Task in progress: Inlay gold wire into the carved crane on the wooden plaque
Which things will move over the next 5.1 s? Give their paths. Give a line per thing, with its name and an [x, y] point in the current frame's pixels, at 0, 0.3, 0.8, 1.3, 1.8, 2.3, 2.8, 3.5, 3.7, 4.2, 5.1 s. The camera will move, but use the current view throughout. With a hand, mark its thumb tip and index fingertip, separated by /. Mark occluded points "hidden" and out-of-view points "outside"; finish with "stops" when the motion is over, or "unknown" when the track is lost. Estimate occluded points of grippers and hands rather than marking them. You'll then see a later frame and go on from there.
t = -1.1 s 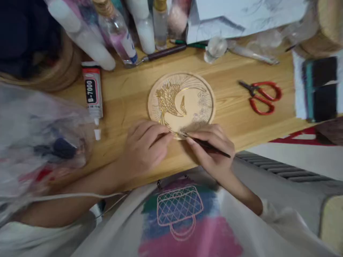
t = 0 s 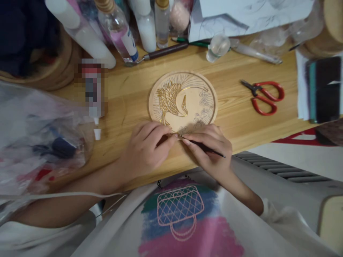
round wooden plaque with crane design: [183, 106] [183, 106] [183, 106] [183, 106] [183, 106] [183, 106] [183, 106] [183, 113] [187, 114] [199, 114] [197, 117]
black tweezers: [204, 146] [204, 146] [202, 146] [201, 147] [201, 147] [212, 142] [209, 144] [216, 144] [218, 147] [217, 152] [191, 145]
thin gold wire: [177, 134] [177, 134] [176, 134] [175, 134] [176, 134] [169, 132] [161, 119] [161, 119] [161, 119] [161, 119] [175, 107]
left hand: [169, 140]/[176, 138] [169, 140]/[177, 139] [169, 140]/[174, 141] [167, 141]/[175, 142] [167, 140]/[175, 142] [163, 141]/[169, 140] [145, 120]/[149, 107] [168, 151]/[168, 134] [172, 154]/[169, 135] [170, 150]/[170, 127] [170, 101]/[179, 89]
right hand: [186, 142]/[183, 140] [185, 142]/[182, 140] [185, 142]/[181, 140] [184, 143]/[180, 140] [184, 142]/[180, 140] [193, 137]/[192, 132] [195, 138]/[192, 134] [204, 133]/[199, 130] [203, 136]/[199, 135] [205, 147]/[197, 145] [193, 138]/[171, 124]

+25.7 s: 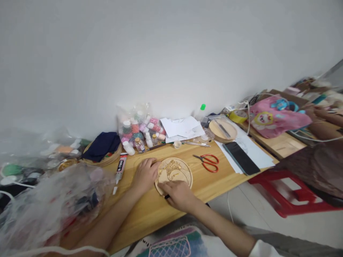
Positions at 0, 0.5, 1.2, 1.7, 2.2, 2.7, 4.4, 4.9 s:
black tweezers: [167, 196] [168, 197] [180, 157] [178, 148] [178, 147] [177, 149] [175, 153] [177, 154]
left hand: [155, 168]/[161, 163] [155, 168]/[161, 163] [158, 167]/[161, 163] [157, 167]/[161, 161] [156, 168]/[161, 162] [159, 169]/[161, 162] [152, 165]/[152, 163] [104, 221]/[105, 203]
right hand: [168, 198]/[158, 188] [168, 199]/[157, 187] [182, 139]/[170, 156] [175, 141]/[170, 153] [171, 150]/[172, 151] [169, 151]/[172, 153] [168, 157]/[168, 156] [170, 157]/[169, 156]

